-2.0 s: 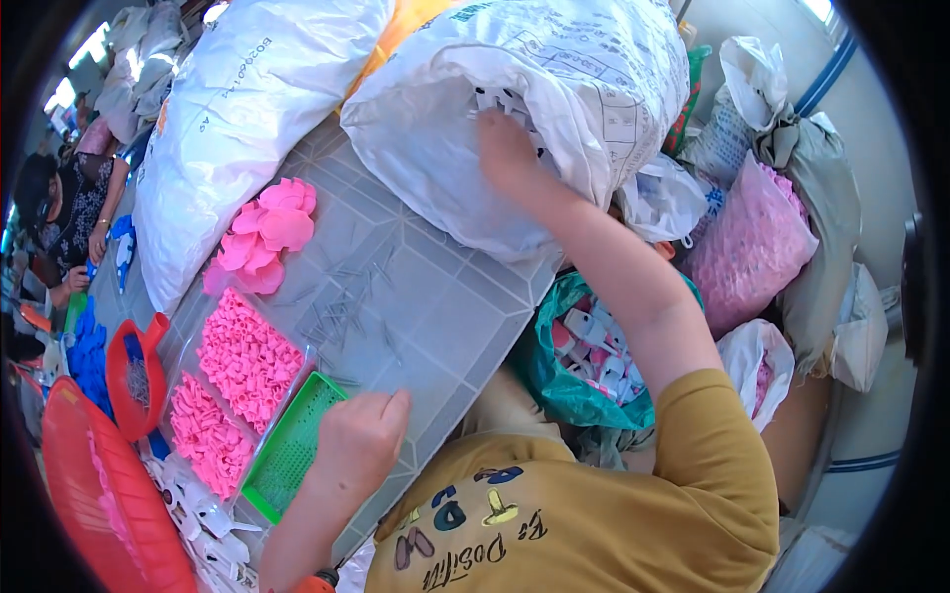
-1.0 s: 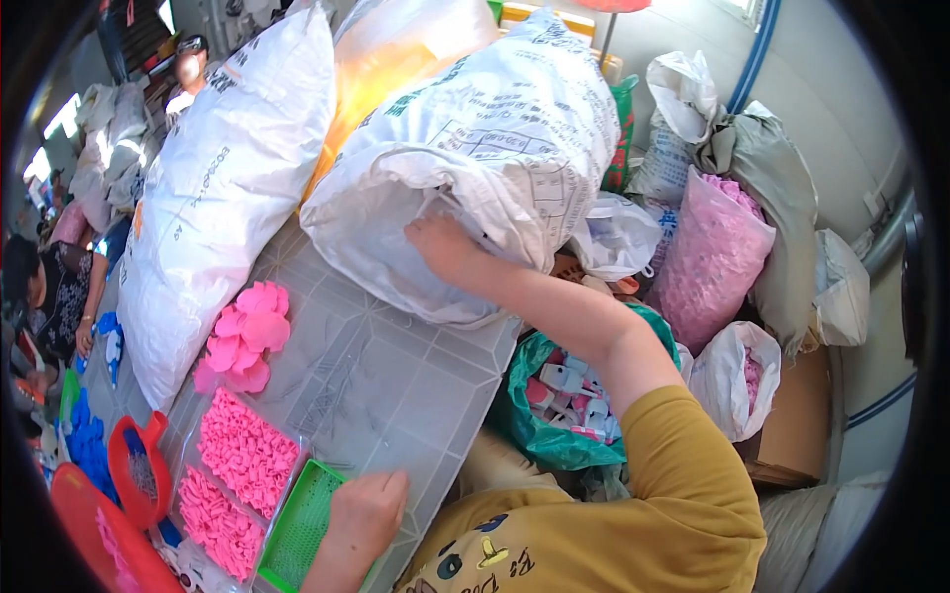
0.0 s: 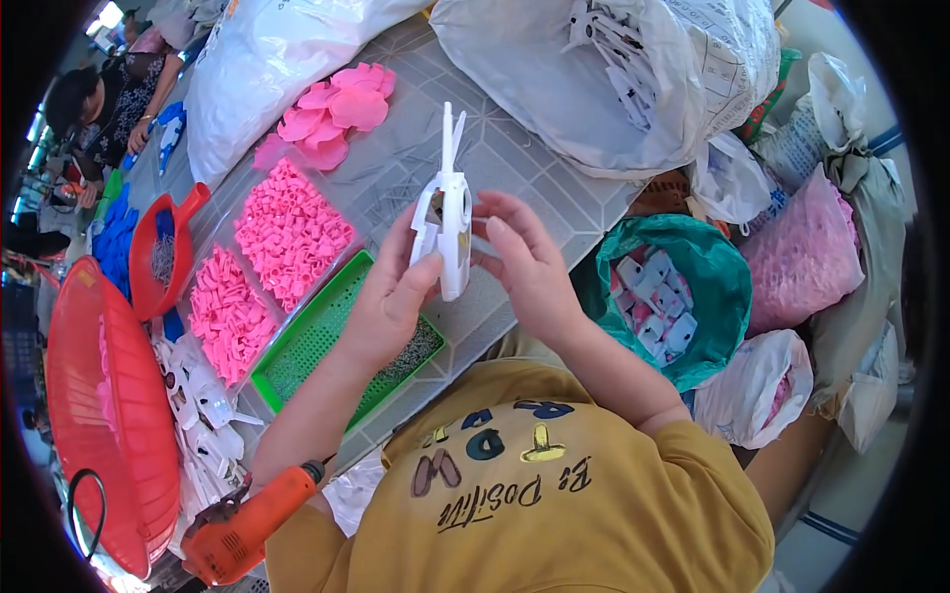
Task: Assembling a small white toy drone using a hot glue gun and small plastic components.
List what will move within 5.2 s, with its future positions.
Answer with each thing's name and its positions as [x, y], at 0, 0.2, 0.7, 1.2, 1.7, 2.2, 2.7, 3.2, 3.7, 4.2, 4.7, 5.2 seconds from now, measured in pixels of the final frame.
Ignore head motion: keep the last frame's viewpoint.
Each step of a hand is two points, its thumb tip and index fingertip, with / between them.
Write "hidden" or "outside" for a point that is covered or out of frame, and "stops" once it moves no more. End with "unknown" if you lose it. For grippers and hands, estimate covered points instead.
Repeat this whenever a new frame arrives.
white plastic toy shell with antenna and wired cover: [447, 230] [445, 234] [457, 231] [443, 237] [445, 254] [459, 254] [471, 257] [471, 255] [471, 253] [478, 263] [480, 262] [471, 272]
left hand: [430, 253]/[432, 207] [416, 245]/[438, 213] [430, 247]/[416, 227] [419, 272]/[406, 218] [418, 288]/[421, 227] [441, 311]/[445, 241] [446, 311]/[457, 241] [440, 309]/[456, 246] [435, 304]/[454, 239] [443, 308]/[463, 249] [443, 306]/[462, 250] [412, 301]/[448, 250]
right hand: [492, 221]/[481, 193] [504, 216]/[475, 198] [501, 202]/[444, 198] [495, 199]/[437, 198] [475, 233]/[464, 203] [485, 234]/[464, 204] [494, 247]/[475, 195] [497, 250]/[470, 200] [492, 234]/[470, 205] [486, 229]/[476, 224] [486, 232]/[480, 224] [479, 241]/[464, 222]

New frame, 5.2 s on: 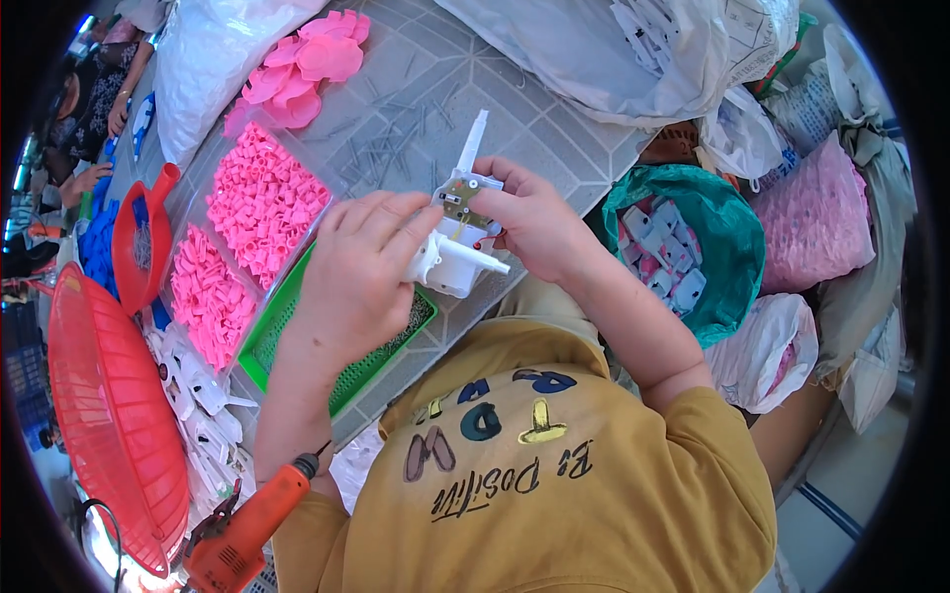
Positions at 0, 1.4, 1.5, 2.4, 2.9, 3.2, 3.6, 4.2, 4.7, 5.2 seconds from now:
white plastic toy shell with antenna and wired cover: [460, 234] [400, 222] [400, 225] [406, 230] [408, 228] [415, 222] [432, 246] [454, 266] [452, 264] [453, 273]
orange electric screwdriver: [248, 529] [207, 438] [209, 438] [219, 387] [232, 372] [233, 361] [297, 483] [271, 527] stops
left hand: [395, 272]/[432, 212] [246, 399]/[219, 379] [250, 394]/[220, 383] [331, 346]/[291, 273] [359, 319]/[320, 256] [369, 302]/[330, 251] [292, 528]/[386, 415] [422, 232]/[420, 213] [421, 212]/[410, 199] [425, 196]/[417, 179]
right hand: [469, 198]/[452, 176] [440, 200]/[430, 173] [437, 204]/[425, 175] [422, 229]/[403, 199] [422, 232]/[400, 201] [420, 230]/[400, 202] [447, 206]/[434, 191] [443, 224]/[426, 211] [439, 225]/[424, 213] [447, 218]/[428, 215]

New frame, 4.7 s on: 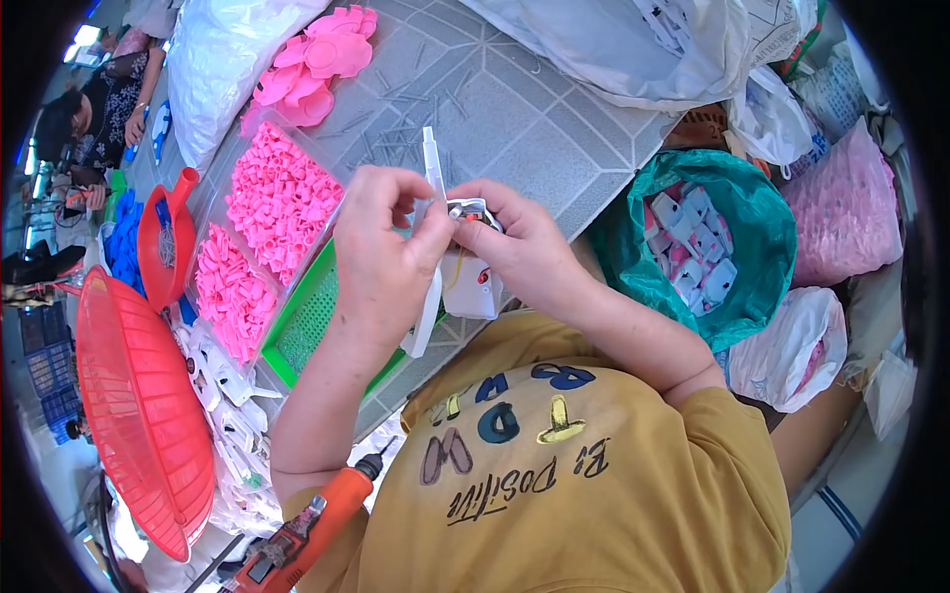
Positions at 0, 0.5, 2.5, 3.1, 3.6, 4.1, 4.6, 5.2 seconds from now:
white plastic toy shell with antenna and wired cover: [466, 259] [467, 269] [466, 263] [492, 275] [494, 279] [532, 285] stops
left hand: [432, 207]/[420, 195] [436, 191]/[427, 174] [451, 215]/[436, 176] [457, 210]/[450, 179] [464, 216]/[454, 191] [391, 217]/[398, 201] [386, 217]/[388, 217] [391, 216]/[392, 212]
right hand: [451, 220]/[437, 207] [458, 213]/[441, 210] [471, 238]/[467, 209] [479, 224]/[466, 219] [485, 240]/[475, 229] [529, 243]/[491, 211] [529, 199]/[494, 206] [526, 200]/[491, 214]

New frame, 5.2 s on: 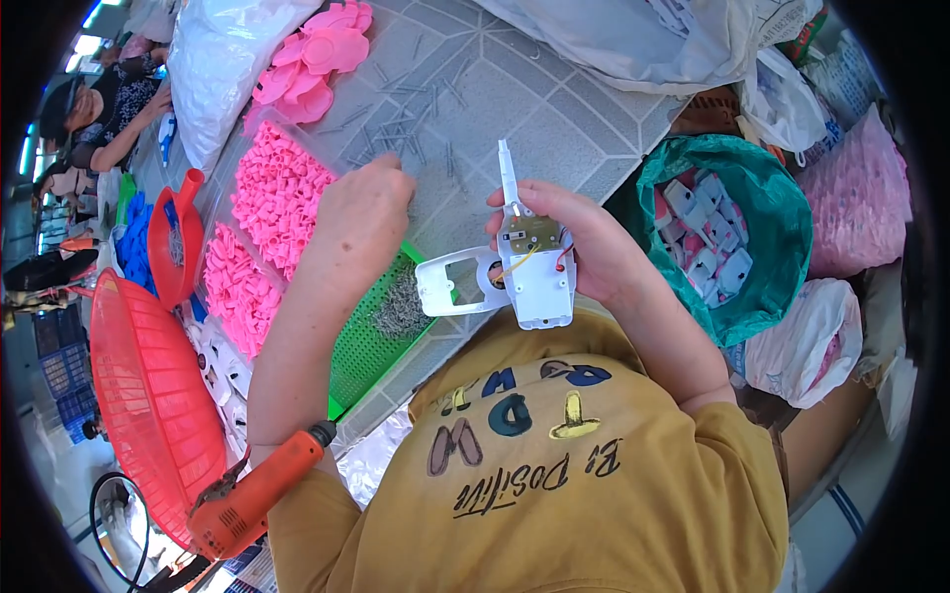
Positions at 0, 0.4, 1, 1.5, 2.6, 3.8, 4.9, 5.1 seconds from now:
white plastic toy shell with antenna and wired cover: [531, 271] [535, 270] [539, 270] [526, 249] [531, 250] [532, 254] [518, 287] [502, 300]
small metal spring: hidden hidden hidden [484, 198] [484, 197] [422, 192] [457, 217] [454, 239]
left hand: [392, 210]/[393, 206] [402, 208]/[401, 189] [422, 201]/[423, 186] [474, 207]/[466, 186] [474, 207]/[463, 182] [431, 193]/[425, 173] [431, 209]/[437, 174] [428, 224]/[426, 176]
right hand: [526, 189]/[492, 205] [532, 188]/[498, 203] [535, 188]/[500, 203] [504, 202]/[494, 185] [503, 203]/[500, 184] [507, 204]/[504, 189] [493, 204]/[455, 222] [457, 222]/[435, 248]

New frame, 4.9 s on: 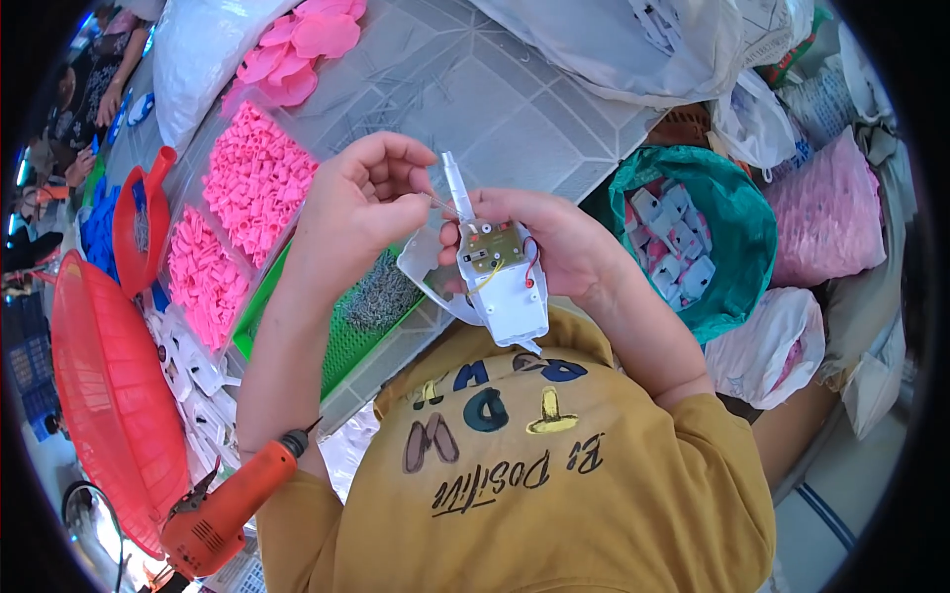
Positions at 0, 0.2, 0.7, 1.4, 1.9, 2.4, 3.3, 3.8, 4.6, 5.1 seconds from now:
white plastic toy shell with antenna and wired cover: [499, 279] [483, 291] [463, 307] [449, 303] [442, 300] [446, 293] [429, 325] [413, 337] stops
orange electric screwdriver: [230, 507] [230, 507] [230, 507] [230, 507] [230, 507] [224, 509] [172, 408] [198, 411] [204, 431] [176, 476]
small metal spring: [442, 206] [439, 227] [411, 241] [403, 232] [398, 229] [401, 225] [369, 270] [358, 283] hidden hidden
left hand: [418, 196]/[425, 163] [415, 210]/[414, 163] [382, 211]/[371, 173] [375, 206]/[363, 176] [369, 208]/[354, 177] [268, 523]/[215, 476] [221, 349]/[188, 335] [236, 359]/[214, 352] [241, 368]/[212, 363] [242, 435]/[196, 402]
right hand: [479, 195]/[438, 212] [444, 210]/[418, 236] [419, 220]/[399, 251] [405, 216]/[390, 244] [400, 213]/[387, 244] [403, 214]/[391, 237] [366, 253]/[361, 280] [353, 265]/[355, 293] [351, 263]/[350, 288] [352, 269]/[345, 292]

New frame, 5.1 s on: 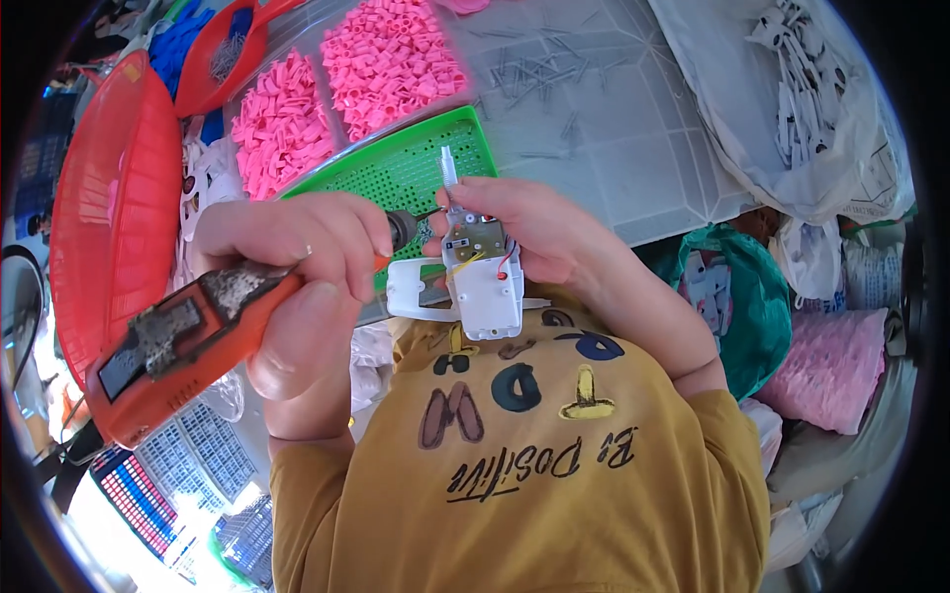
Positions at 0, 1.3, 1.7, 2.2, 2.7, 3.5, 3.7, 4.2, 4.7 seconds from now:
white plastic toy shell with antenna and wired cover: [481, 273] [479, 275] [479, 275] [479, 276] [479, 275] [475, 276] [474, 278] [568, 223] [619, 172]
orange electric screwdriver: [215, 334] [253, 312] [256, 320] [259, 320] [263, 319] [264, 278] [258, 280] [243, 313] [303, 460]
left hand: [322, 307]/[285, 244] [369, 281]/[339, 221] [376, 289]/[340, 229] [378, 287]/[343, 226] [384, 280]/[351, 223] [408, 236]/[376, 189] [401, 242]/[375, 182] [298, 420]/[359, 260] [549, 161]/[555, 106]
right hand: [456, 186]/[437, 204] [452, 187]/[434, 205] [454, 186]/[439, 204] [453, 188]/[435, 204] [452, 190]/[436, 205] [448, 194]/[435, 208] [450, 191]/[435, 208] [627, 178]/[545, 133] [677, 111]/[591, 96]

